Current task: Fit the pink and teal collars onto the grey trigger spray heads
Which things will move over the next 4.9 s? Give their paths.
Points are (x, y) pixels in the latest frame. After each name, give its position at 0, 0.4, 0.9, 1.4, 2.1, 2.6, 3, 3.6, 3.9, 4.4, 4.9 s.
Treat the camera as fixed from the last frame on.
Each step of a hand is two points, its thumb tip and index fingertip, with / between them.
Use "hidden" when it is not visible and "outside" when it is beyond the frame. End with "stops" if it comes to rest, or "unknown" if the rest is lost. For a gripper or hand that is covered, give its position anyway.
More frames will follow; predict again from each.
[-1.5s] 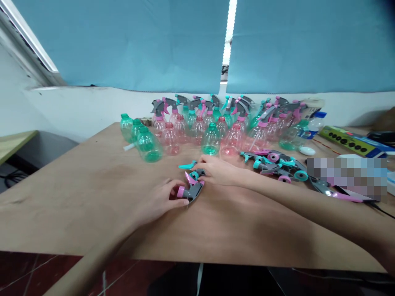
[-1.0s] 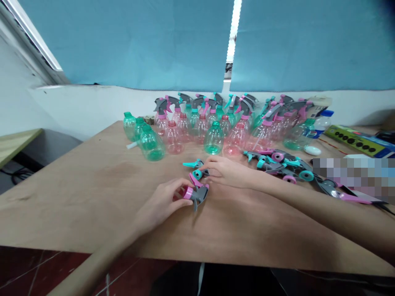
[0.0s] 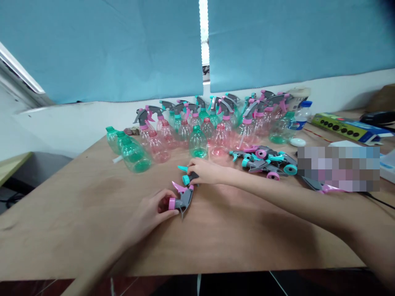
grey spray head with pink collar: (183, 201) (198, 197) (235, 182) (242, 168) (240, 174) (239, 183) stops
grey spray head with teal collar: (189, 176) (211, 179) (255, 202) (255, 202) (219, 172) (222, 165) stops
left hand: (179, 209)/(175, 204) (196, 202)/(195, 194) (232, 184)/(236, 180) (233, 177)/(233, 165) (219, 181)/(221, 166) (232, 192)/(237, 182) (234, 196)/(241, 187) (236, 193)/(238, 185) (236, 192)/(238, 185) (238, 193)/(240, 186) (232, 187)/(235, 187)
right hand: (190, 184)/(189, 178) (213, 189)/(209, 182) (253, 192)/(245, 176) (240, 176)/(235, 169) (240, 182)/(236, 173) (237, 192)/(234, 182) (236, 193)/(231, 183) (236, 193)/(233, 184) (236, 193)/(232, 184) (236, 193)/(233, 185) (233, 197)/(230, 185)

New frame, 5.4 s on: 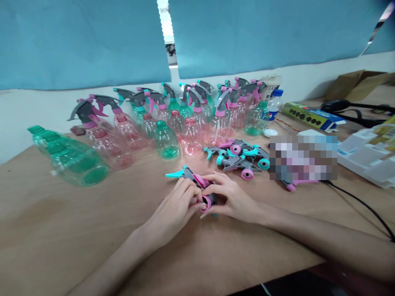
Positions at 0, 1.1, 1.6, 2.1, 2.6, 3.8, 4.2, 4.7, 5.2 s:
left hand: (204, 201)/(200, 207) (193, 190)/(195, 190) (201, 199)/(205, 200) (200, 198)/(208, 191) (202, 216)/(210, 206) (210, 220)/(213, 208) (209, 211)/(208, 198) (206, 210)/(206, 197) (208, 215)/(208, 204)
right hand: (203, 215)/(201, 201) (205, 205)/(202, 192) (205, 210)/(199, 194) (204, 212)/(200, 196) (207, 208)/(202, 193) (207, 211)/(200, 195) stops

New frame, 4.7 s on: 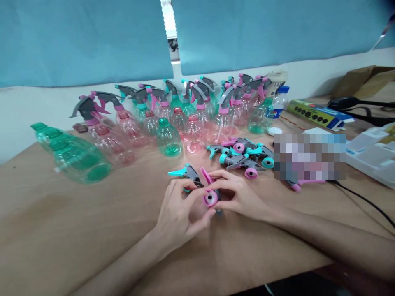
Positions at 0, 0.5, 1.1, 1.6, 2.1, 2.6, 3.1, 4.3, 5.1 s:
grey spray head with pink collar: (211, 196) (211, 198) (211, 195) (217, 182) (249, 142) (244, 148) stops
grey spray head with teal collar: (189, 174) (189, 174) (189, 174) (191, 178) (190, 179) (190, 178) (199, 185) (207, 187) (209, 189)
left hand: (210, 208)/(210, 196) (211, 214)/(211, 203) (207, 205)/(209, 197) (185, 182)/(188, 178) (197, 194)/(192, 179) (191, 189)/(194, 181) (196, 192)/(197, 183) (203, 197)/(205, 184) (207, 206)/(209, 192)
right hand: (210, 207)/(203, 194) (210, 209)/(203, 196) (209, 207)/(203, 193) (214, 194)/(209, 177) (237, 149)/(241, 141) (226, 162)/(228, 146) (210, 198)/(205, 182) (209, 195)/(204, 184) (210, 200)/(209, 186)

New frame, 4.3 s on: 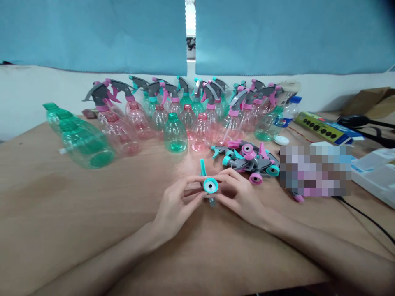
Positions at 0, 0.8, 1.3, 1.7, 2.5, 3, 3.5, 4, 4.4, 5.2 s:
left hand: (205, 195)/(208, 182) (208, 204)/(211, 190) (211, 204)/(213, 192) (209, 199)/(211, 194) (200, 189)/(198, 194) (197, 183)/(195, 185) (194, 179)/(197, 176) (196, 184)/(197, 181) (205, 193)/(207, 194) (211, 211)/(214, 201)
right hand: (211, 194)/(207, 182) (211, 199)/(211, 184) (211, 202)/(209, 189) (209, 202)/(207, 189) (210, 200)/(208, 186) (210, 201)/(207, 185) (209, 201)/(206, 185) (209, 202)/(206, 186) stops

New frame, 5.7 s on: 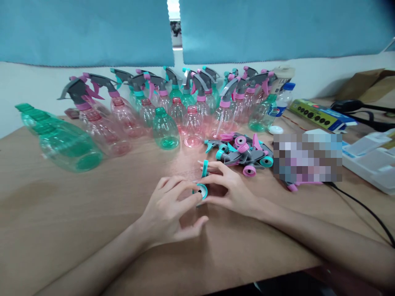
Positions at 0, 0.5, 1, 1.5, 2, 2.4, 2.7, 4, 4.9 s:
grey spray head with teal collar: (202, 190) (203, 189) (202, 188) (200, 186) (200, 188) (251, 145) (251, 139) (261, 144) (261, 144)
pile of grey trigger spray heads: (241, 153) (241, 153) (241, 153) (241, 153) (241, 153) (241, 153) (241, 153) (252, 159) (254, 160)
left hand: (202, 214)/(204, 200) (206, 222)/(205, 202) (208, 214)/(208, 199) (205, 208)/(204, 194) (199, 214)/(202, 216) (199, 207)/(194, 217) (197, 201)/(194, 210) (224, 170)/(223, 163) (232, 163)/(229, 150)
right hand: (201, 202)/(197, 187) (203, 201)/(198, 186) (203, 199)/(198, 186) (203, 196)/(198, 184) (202, 196)/(199, 183) (241, 156)/(243, 145) (244, 150)/(242, 137) (263, 161)/(253, 147) (259, 194)/(258, 166)

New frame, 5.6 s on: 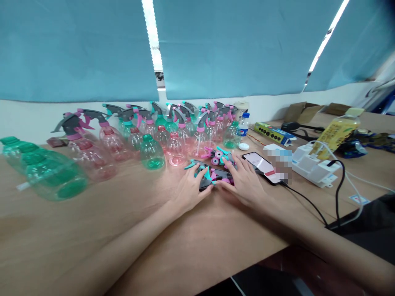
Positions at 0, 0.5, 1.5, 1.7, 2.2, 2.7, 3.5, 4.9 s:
grey spray head with teal collar: (206, 181) (202, 186) (189, 191) (190, 192) (181, 189) (191, 192) stops
pile of grey trigger spray heads: (222, 170) (227, 175) stops
left hand: (211, 186)/(208, 170) (200, 194)/(202, 178) (184, 199)/(190, 183) (186, 200)/(192, 186) (184, 196)/(186, 188) (192, 200)/(185, 194) (183, 199)/(192, 194) (182, 198)/(190, 195)
right hand: (217, 181)/(224, 159) (214, 165)/(218, 151) (205, 176)/(207, 167) (204, 176)/(199, 174) (192, 193)/(185, 186) (187, 204)/(186, 192) (190, 204)/(182, 183) (189, 201)/(188, 195)

